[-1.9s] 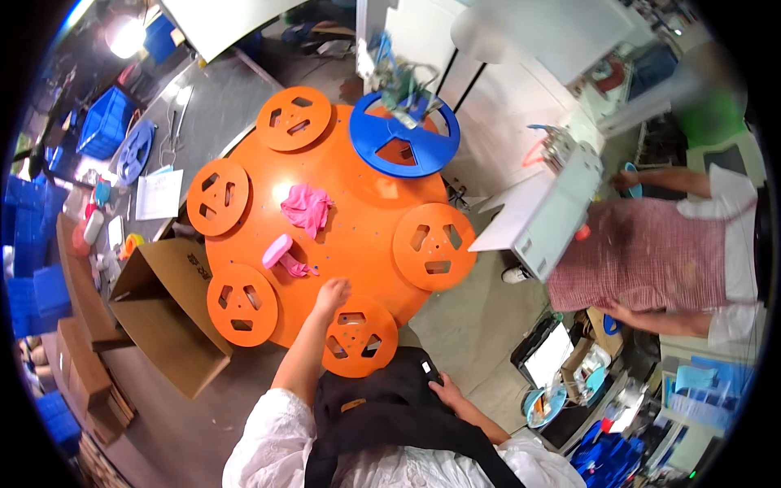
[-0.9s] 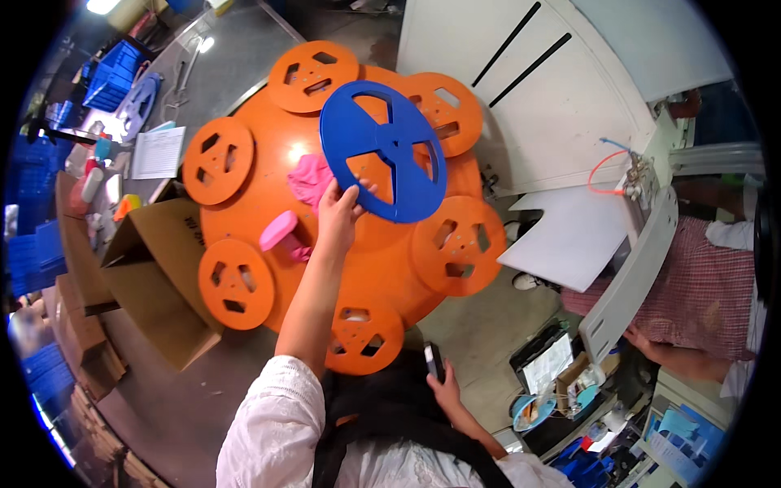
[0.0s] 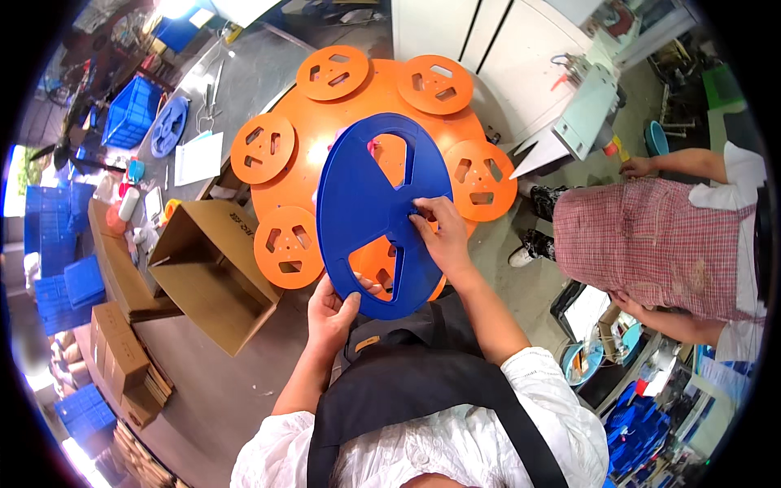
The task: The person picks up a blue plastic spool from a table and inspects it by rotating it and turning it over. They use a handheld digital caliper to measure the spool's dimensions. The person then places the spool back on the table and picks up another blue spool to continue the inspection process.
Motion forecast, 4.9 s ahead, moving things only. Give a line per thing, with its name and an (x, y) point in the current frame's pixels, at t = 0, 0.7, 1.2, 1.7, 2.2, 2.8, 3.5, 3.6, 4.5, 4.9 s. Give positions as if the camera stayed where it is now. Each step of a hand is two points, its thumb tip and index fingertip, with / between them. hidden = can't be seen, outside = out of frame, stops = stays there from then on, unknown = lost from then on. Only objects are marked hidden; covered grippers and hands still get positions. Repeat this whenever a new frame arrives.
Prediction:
blue plastic spool: (387, 216) (496, 409) (551, 335) (552, 299) (582, 321) (601, 342) (555, 331) (550, 328) (580, 309) (548, 292)
left hand: (355, 293)/(354, 275) (399, 278)/(402, 257) (487, 326)/(472, 273) (462, 330)/(469, 308) (483, 292)/(479, 290) (489, 320)/(499, 290) (475, 291)/(472, 294) (473, 288)/(471, 292) (501, 321)/(490, 271) (453, 309)/(456, 293)
right hand: (413, 217)/(419, 204) (422, 352)/(442, 310) (473, 324)/(482, 321) (542, 304)/(522, 302) (520, 271)/(512, 260) (497, 316)/(492, 300) (523, 329)/(508, 318) (526, 327)/(511, 320) (488, 303)/(494, 283) (511, 302)/(501, 300)

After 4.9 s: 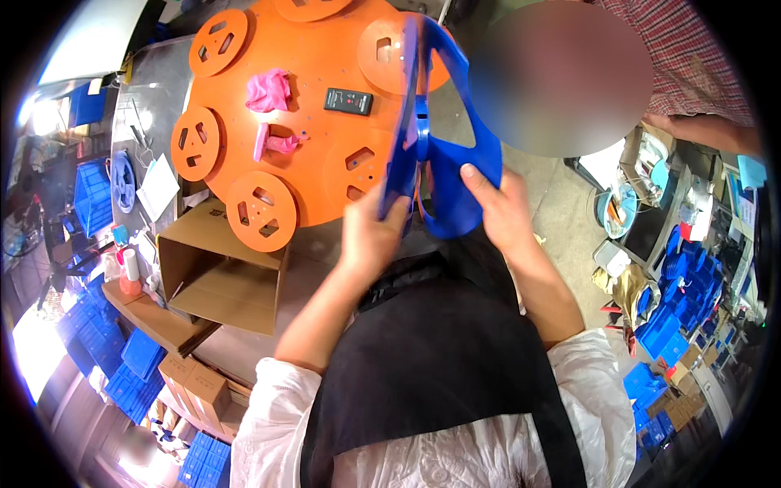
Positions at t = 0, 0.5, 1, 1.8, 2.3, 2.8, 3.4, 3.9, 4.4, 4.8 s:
blue plastic spool: (433, 132) (420, 168) (404, 140) (413, 109) (430, 142) (445, 160) (398, 104) (438, 118) (524, 109) (642, 136)
left hand: (403, 201)/(401, 180) (375, 206)/(377, 193) (374, 152)/(375, 143) (392, 103)/(372, 78) (424, 200)/(408, 154) (382, 178)/(386, 161) (367, 197)/(328, 167) (342, 196)/(320, 182) (348, 195)/(334, 179) (360, 196)/(352, 180)
right hand: (464, 166)/(458, 168) (476, 170)/(468, 166) (429, 110)/(430, 118) (443, 186)/(446, 146) (451, 171)/(450, 164) (489, 139)/(483, 132) (496, 147)/(494, 129) (531, 151)/(524, 143) (555, 155)/(549, 147) (596, 158)/(588, 145)

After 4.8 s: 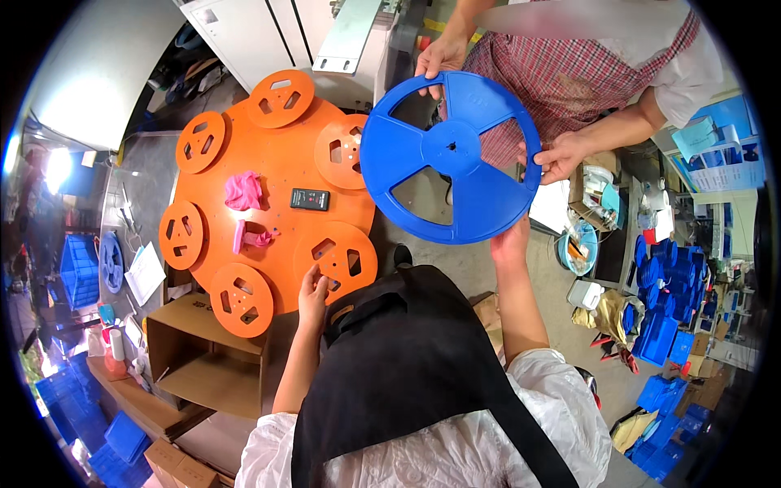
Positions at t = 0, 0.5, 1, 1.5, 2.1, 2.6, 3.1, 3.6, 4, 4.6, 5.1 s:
blue plastic spool: (450, 152) (502, 142) (519, 127) (519, 127) (597, 125) (590, 118) (545, 166) (465, 185) (391, 192) (294, 249) (288, 306)
left hand: (324, 276)/(317, 264) (327, 274)/(323, 262) (331, 273)/(329, 261) (351, 237)/(343, 213) (345, 251)/(343, 233) (370, 193)/(367, 172) (373, 168)/(397, 158) (325, 191)/(348, 184) (318, 235)/(347, 202) (303, 276)/(299, 263) (309, 321)/(301, 315)
right hand: (514, 198)/(506, 190) (553, 205)/(532, 188) (451, 242)/(434, 244) (445, 236)/(433, 237) (549, 218)/(528, 203) (557, 209)/(548, 204) (551, 234)/(543, 229) (530, 228)/(519, 222) (463, 213)/(456, 218) (393, 205)/(386, 210) (325, 215)/(318, 189)

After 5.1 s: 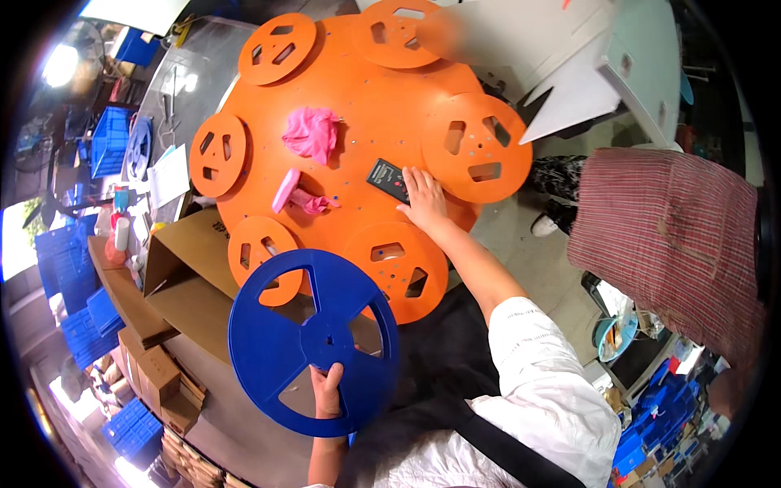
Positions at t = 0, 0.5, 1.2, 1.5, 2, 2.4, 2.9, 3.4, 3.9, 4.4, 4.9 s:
blue plastic spool: (318, 340) (347, 315) (515, 322) (552, 332) (568, 334) (559, 324) (556, 323) (551, 316) (545, 307) (439, 217) (431, 222)
black handheld meter: (392, 181) (440, 234) (537, 365) (590, 405) (615, 395) (594, 368) (592, 372) (586, 361) (566, 344) (596, 367) (625, 391)
left hand: (339, 363)/(330, 339) (364, 344)/(360, 309) (495, 404)/(521, 357) (521, 424)/(548, 376) (532, 432)/(561, 382) (529, 416)/(558, 372) (519, 415)/(548, 374) (516, 409)/(544, 371) (511, 397)/(539, 359) (447, 320)/(464, 260) (389, 293)/(431, 248)
right hand: (404, 203)/(409, 169) (436, 276)/(466, 224) (493, 423)/(552, 442) (530, 448)/(596, 466) (546, 441)/(615, 457) (539, 432)/(610, 465) (529, 441)/(603, 475) (524, 435)/(606, 474) (516, 427)/(606, 466) (553, 447)/(632, 394) (571, 441)/(645, 423)

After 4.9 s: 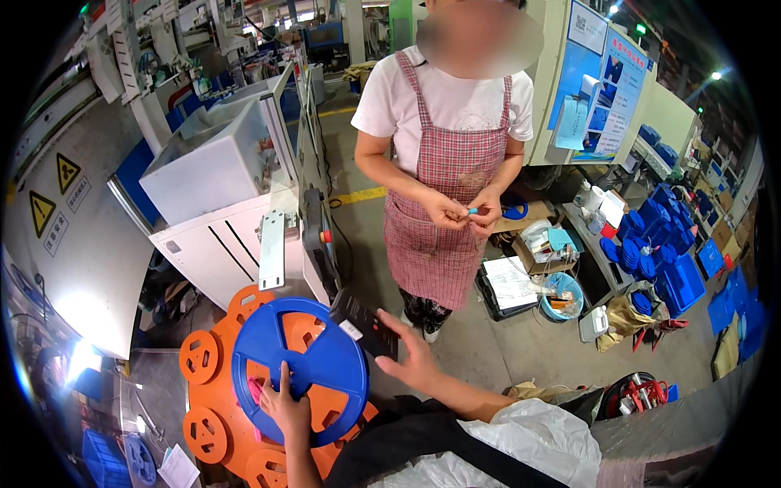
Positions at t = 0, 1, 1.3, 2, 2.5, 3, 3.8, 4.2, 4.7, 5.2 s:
blue plastic spool: (300, 370) (300, 343) (298, 346) (296, 342) (294, 334) (293, 326) (307, 356) (308, 343) (304, 344) (298, 368)
black handheld meter: (364, 326) (360, 337) (365, 344) (345, 346) (342, 336) (335, 333) (333, 346) (283, 306) (278, 306) (300, 336)
left hand: (298, 398)/(284, 364) (302, 373)/(274, 338) (304, 374)/(271, 340) (301, 374)/(269, 341) (297, 366)/(264, 331) (300, 359)/(273, 323) (314, 381)/(292, 353) (321, 374)/(307, 356) (316, 372)/(301, 359) (307, 386)/(271, 370)
right hand: (377, 360)/(383, 317) (384, 364)/(380, 335) (389, 368)/(386, 343) (375, 368)/(358, 346) (373, 360)/(354, 337) (365, 353)/(346, 331) (354, 367)/(342, 342) (292, 346)/(290, 310) (291, 346)/(285, 312) (332, 361)/(322, 317)

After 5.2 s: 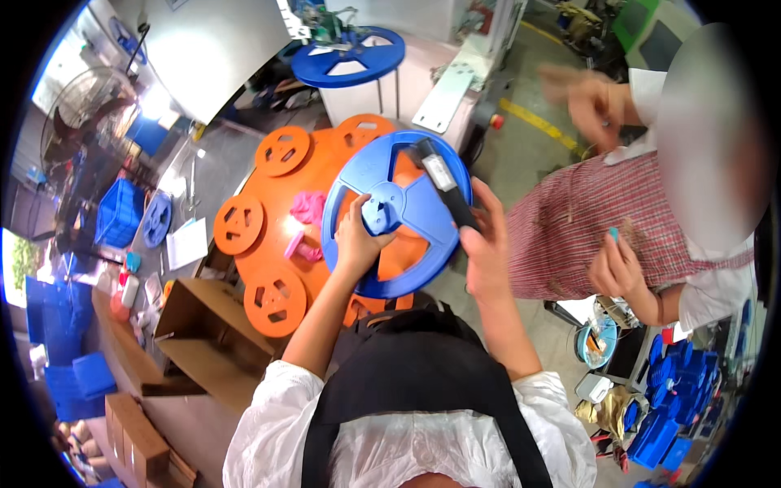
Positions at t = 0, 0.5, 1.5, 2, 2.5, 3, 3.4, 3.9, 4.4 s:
blue plastic spool: (394, 213) (354, 216) (360, 198) (363, 196) (354, 199) (366, 192) (371, 203) (348, 252) (340, 242)
black handheld meter: (443, 185) (417, 247) (383, 260) (386, 257) (406, 260) (487, 278) (450, 300) (409, 264) (389, 231)
left hand: (390, 235)/(366, 198) (338, 229)/(383, 212) (330, 235)/(398, 199) (328, 231)/(400, 195) (336, 232)/(396, 194) (345, 216)/(397, 184) (344, 218)/(391, 198) (328, 262)/(361, 249) (324, 255)/(357, 240)
right hand: (460, 231)/(475, 184) (429, 291)/(451, 247) (387, 300)/(394, 272) (388, 299)/(395, 271) (416, 305)/(441, 268) (501, 286)/(503, 279) (447, 283)/(454, 278) (409, 270)/(412, 251) (445, 225)/(446, 214)

